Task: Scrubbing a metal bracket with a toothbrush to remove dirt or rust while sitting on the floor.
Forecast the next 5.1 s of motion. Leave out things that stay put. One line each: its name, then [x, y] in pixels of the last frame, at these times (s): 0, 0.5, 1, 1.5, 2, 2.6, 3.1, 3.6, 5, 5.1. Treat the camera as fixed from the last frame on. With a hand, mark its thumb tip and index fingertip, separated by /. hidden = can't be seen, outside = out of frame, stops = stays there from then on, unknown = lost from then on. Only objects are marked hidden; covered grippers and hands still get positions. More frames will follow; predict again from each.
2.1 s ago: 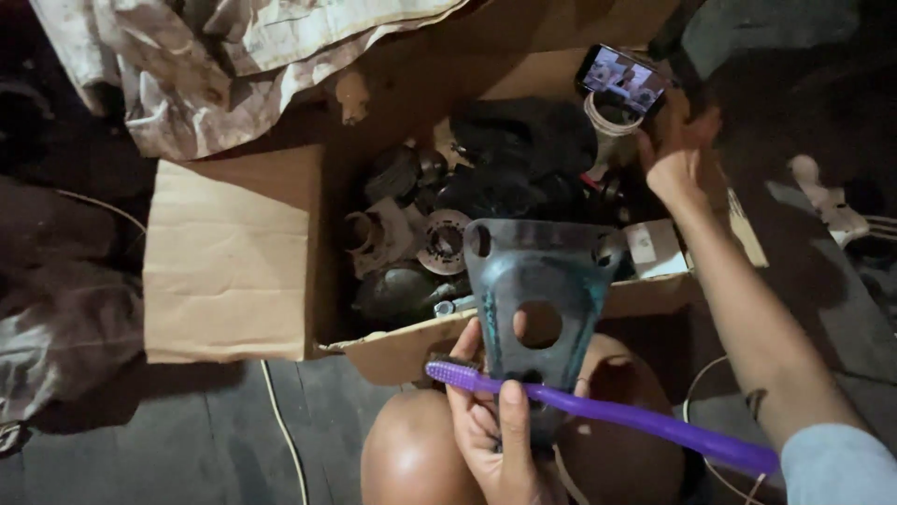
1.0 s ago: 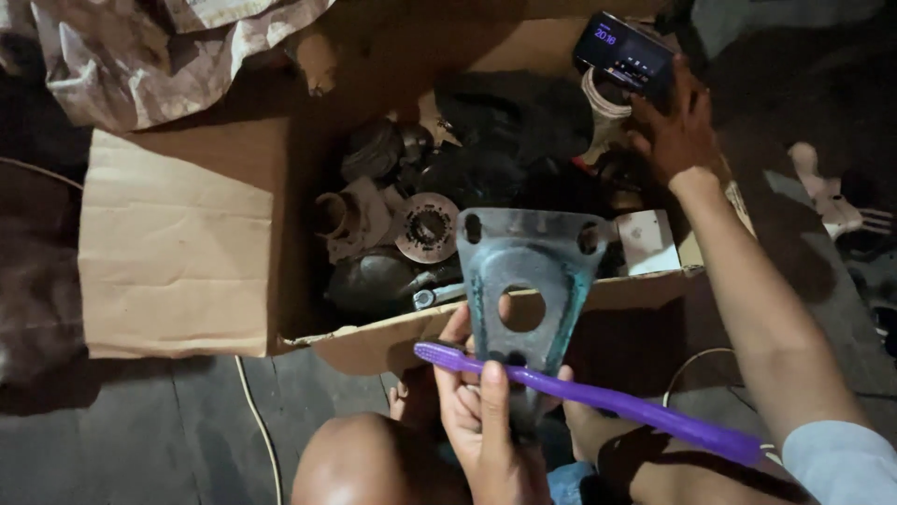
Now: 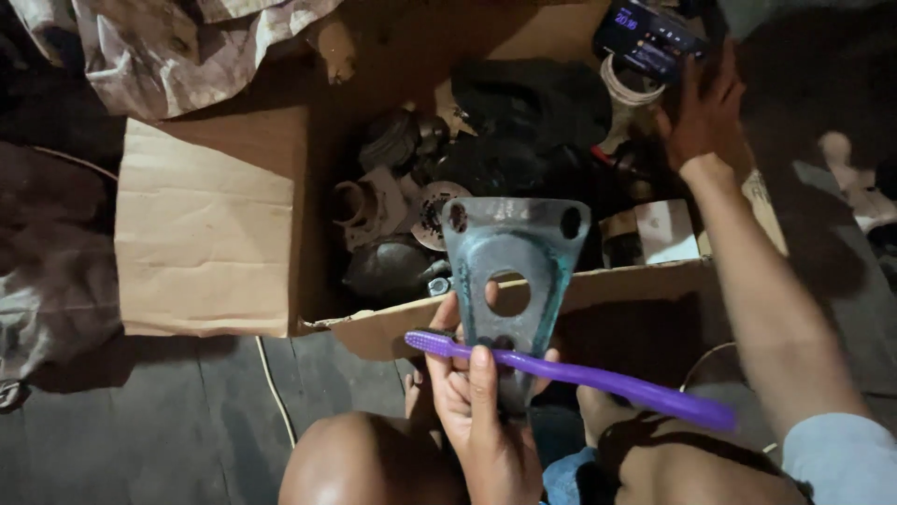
triangular metal bracket: [509, 283] [492, 283] [517, 309] [526, 298] [433, 292] [417, 313] [481, 323] [498, 320] [516, 328] [511, 328]
purple toothbrush: [569, 373] [558, 379] [582, 416] [589, 397] [500, 374] [520, 406] [654, 323] [604, 382] [670, 345] [612, 405]
left hand: [480, 351]/[447, 298] [466, 365]/[426, 303] [490, 387]/[451, 319] [499, 371]/[463, 311] [422, 384]/[376, 323] [420, 415]/[358, 338] [373, 448]/[405, 325] [354, 426]/[429, 320] [393, 416]/[447, 324] [387, 414]/[449, 321]
right hand: [657, 106]/[695, 55] [647, 123]/[695, 66] [647, 106]/[662, 62] [646, 84]/[683, 25] [740, 236]/[696, 180] [616, 413]/[580, 385] [731, 369]/[713, 357] [743, 357]/[688, 361] [813, 347]/[747, 355] [756, 362]/[700, 379]

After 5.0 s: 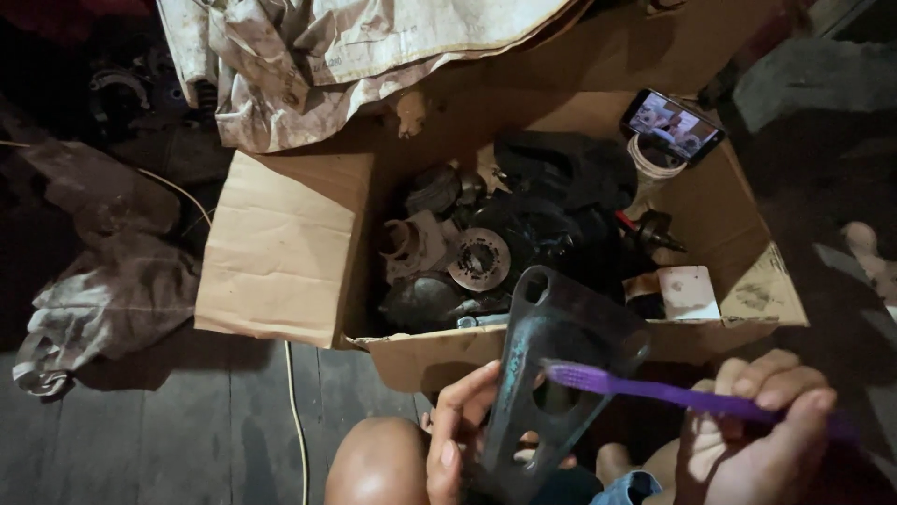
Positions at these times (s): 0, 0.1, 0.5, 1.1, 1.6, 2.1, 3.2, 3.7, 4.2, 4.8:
triangular metal bracket: [559, 372] [556, 371] [554, 366] [551, 365] [530, 354] [522, 356] [510, 354] [501, 360] [508, 357] [510, 352]
purple toothbrush: [694, 400] [643, 451] [662, 416] [656, 429] [664, 431] [711, 403] [685, 438] [711, 422] [724, 408] [699, 419]
left hand: [452, 439]/[495, 365] [448, 436]/[497, 362] [446, 431]/[496, 361] [444, 431]/[490, 356] [437, 426]/[466, 352] [433, 425]/[457, 351] [428, 428]/[447, 354] [419, 433]/[433, 360] [427, 431]/[440, 358] [427, 429]/[444, 354]
right hand: [818, 407]/[762, 413] [770, 417]/[722, 431] [785, 393]/[740, 413] [766, 394]/[730, 418] [762, 396]/[734, 426] [806, 384]/[769, 415] [808, 407]/[765, 430] [820, 408]/[777, 424] [831, 393]/[789, 418] [814, 395]/[775, 414]

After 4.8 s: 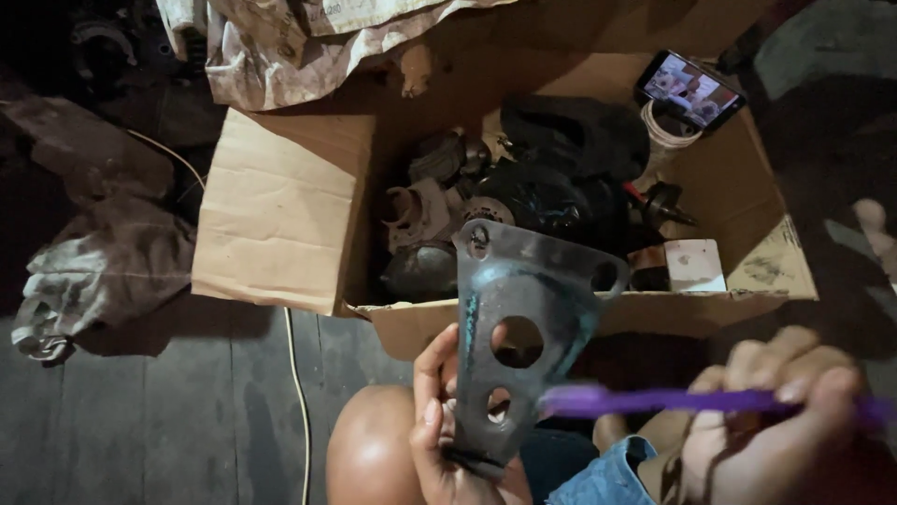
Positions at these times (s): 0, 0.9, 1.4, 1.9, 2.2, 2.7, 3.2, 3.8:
triangular metal bracket: [520, 328] [532, 336] [550, 339] [547, 340] [547, 339] [560, 336] [562, 333] [545, 320]
purple toothbrush: [715, 401] [703, 415] [717, 397] [730, 368] [720, 370] [655, 404] [690, 374] [645, 390]
left hand: [432, 403]/[451, 328] [436, 408]/[464, 334] [445, 413]/[483, 337] [443, 413]/[483, 336] [445, 413]/[483, 336] [456, 408]/[504, 329] [459, 404]/[503, 324] [446, 396]/[483, 315]
right hand: [843, 381]/[796, 398] [842, 391]/[793, 406] [840, 387]/[790, 404] [847, 366]/[800, 390] [832, 368]/[783, 383] [778, 371]/[736, 390] [798, 371]/[755, 376] [779, 390]/[713, 397]

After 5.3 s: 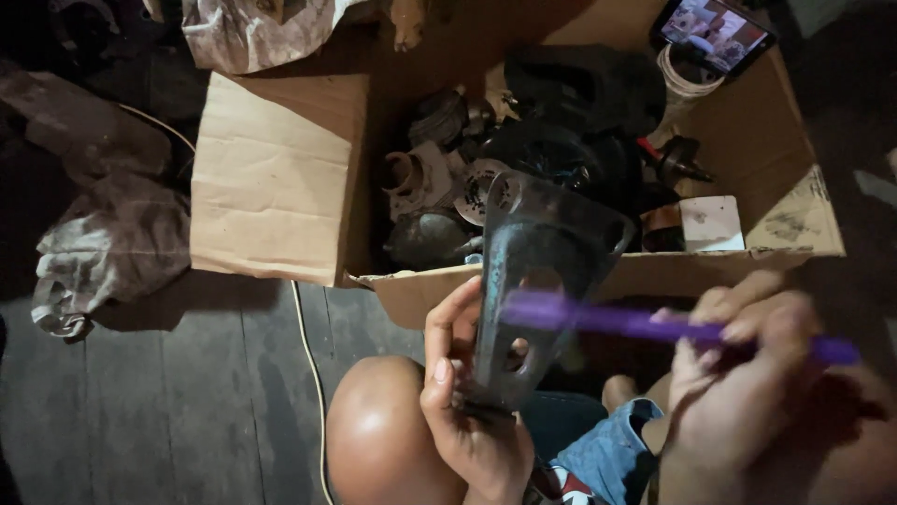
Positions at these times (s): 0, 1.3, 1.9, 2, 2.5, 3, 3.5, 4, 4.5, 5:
triangular metal bracket: [541, 281] [555, 280] [534, 272] [530, 271] [502, 267] [511, 276] [518, 276] [522, 274] stops
purple toothbrush: [676, 330] [662, 330] [644, 343] [640, 348] [610, 385] [641, 383] [651, 339] [668, 320] [676, 364] [666, 390]
left hand: [440, 362]/[475, 279] [455, 359]/[492, 277] [450, 353]/[472, 274] [445, 353]/[466, 275] [416, 360]/[436, 276] [420, 367]/[445, 282] [424, 366]/[448, 281] [426, 363]/[451, 277] stops
right hand: [780, 316]/[745, 341] [752, 295]/[719, 320] [768, 356]/[709, 341] [761, 358]/[701, 349] [675, 424]/[667, 410] [723, 390]/[689, 374] [716, 374]/[701, 362] [736, 358]/[720, 349] [764, 377]/[739, 379] [741, 387]/[717, 383]

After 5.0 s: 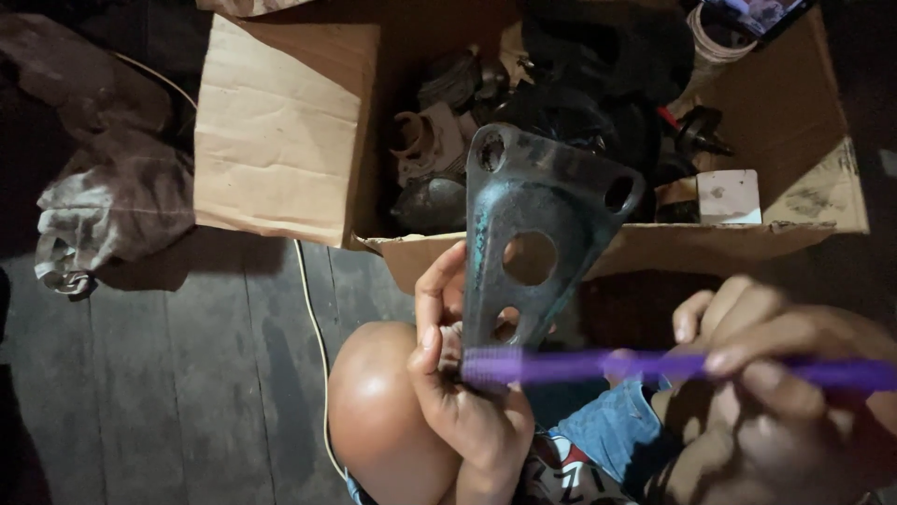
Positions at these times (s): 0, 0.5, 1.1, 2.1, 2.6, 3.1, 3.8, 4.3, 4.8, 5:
purple toothbrush: [678, 365] [675, 366] [676, 378] [715, 318] [710, 318] [715, 341] [706, 353] [762, 283] [718, 354] [757, 301]
right hand: [760, 363]/[734, 358] [754, 371]/[730, 365] [756, 376]/[731, 371] [801, 341]/[781, 330] [810, 322]/[799, 308] [813, 334]/[783, 329] [823, 335]/[788, 332] [870, 318]/[836, 318] [839, 330]/[812, 335] [880, 320]/[837, 315]

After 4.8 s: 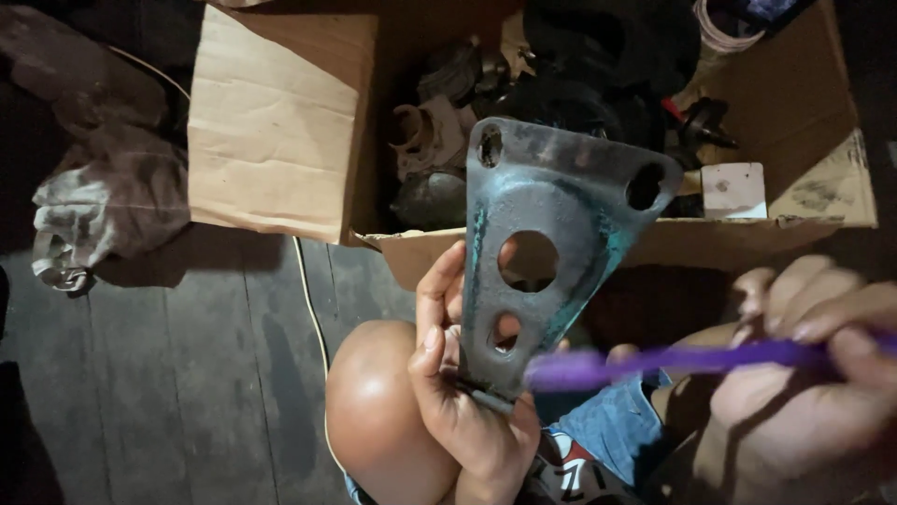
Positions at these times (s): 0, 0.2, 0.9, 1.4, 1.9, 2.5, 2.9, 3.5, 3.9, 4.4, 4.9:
purple toothbrush: [726, 358] [768, 304] [718, 352] [763, 310] [756, 304] [743, 319] [773, 287] [767, 273] [735, 332] [759, 287] [708, 338]
right hand: [854, 335]/[826, 340] outside/[852, 320] [842, 334]/[810, 331] [886, 325]/[848, 322] [870, 308]/[841, 308] [858, 318]/[829, 320] [885, 314]/[845, 314] [878, 311]/[847, 302] [837, 325]/[809, 323] [870, 315]/[836, 311] [800, 320]/[780, 317]

